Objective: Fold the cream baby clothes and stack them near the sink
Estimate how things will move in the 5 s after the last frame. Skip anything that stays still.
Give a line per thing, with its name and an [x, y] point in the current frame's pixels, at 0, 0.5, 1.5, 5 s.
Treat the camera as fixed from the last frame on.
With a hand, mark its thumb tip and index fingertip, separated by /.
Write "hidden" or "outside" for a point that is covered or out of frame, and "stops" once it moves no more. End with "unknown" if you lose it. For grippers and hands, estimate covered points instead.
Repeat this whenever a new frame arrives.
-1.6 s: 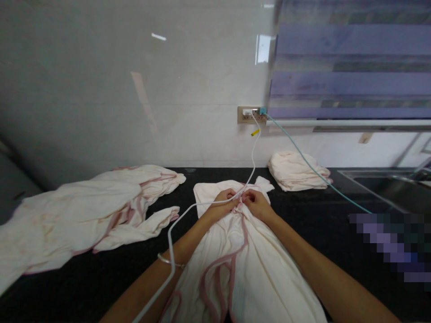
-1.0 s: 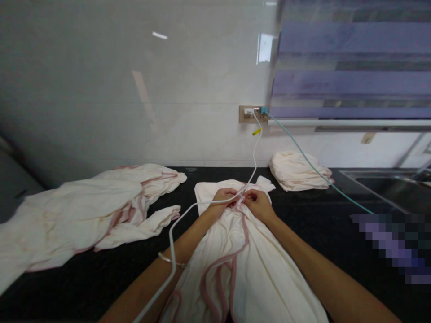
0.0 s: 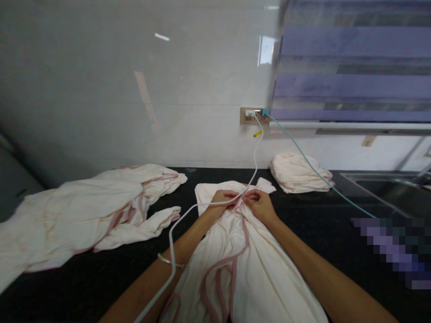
left hand: [243, 201]/[243, 200] [246, 201]/[241, 201] [239, 205]/[239, 205] [231, 193]/[227, 194]
right hand: [242, 198]/[245, 198] [241, 198]/[242, 198] [246, 204]/[243, 203] [261, 192]/[256, 194]

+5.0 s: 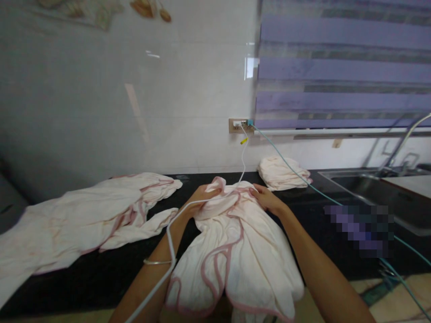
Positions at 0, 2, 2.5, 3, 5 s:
cream baby shirt with pink trim: [236, 244] [235, 247] [235, 254] [240, 267] [249, 270]
left hand: [222, 191]/[220, 193] [209, 200]/[210, 196] [198, 211]/[200, 193] [197, 188]/[197, 195] unknown
right hand: [248, 190]/[245, 192] [244, 204]/[243, 200] [248, 214]/[248, 210] [277, 214]/[273, 213] [294, 185]/[299, 196]

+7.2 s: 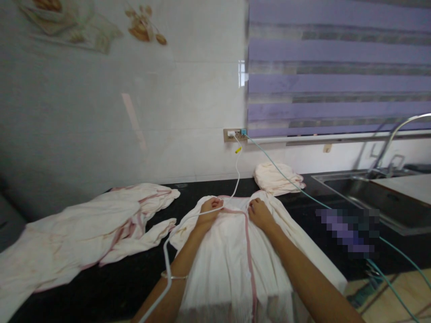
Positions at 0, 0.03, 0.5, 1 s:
left hand: [224, 201]/[224, 204] [225, 202]/[226, 203] [235, 222]/[240, 213] [227, 215]/[225, 208]
right hand: [251, 209]/[250, 207] [251, 209]/[250, 207] [237, 211]/[231, 209] [238, 214]/[238, 208]

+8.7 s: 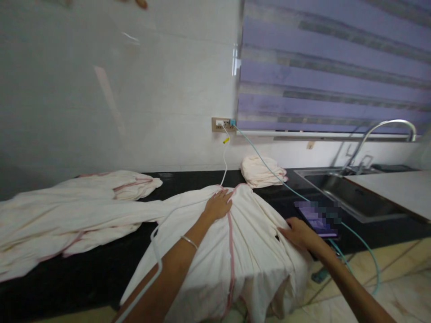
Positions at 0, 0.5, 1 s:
right hand: [280, 229]/[284, 229] [304, 221]/[300, 218] [328, 229]/[317, 224]

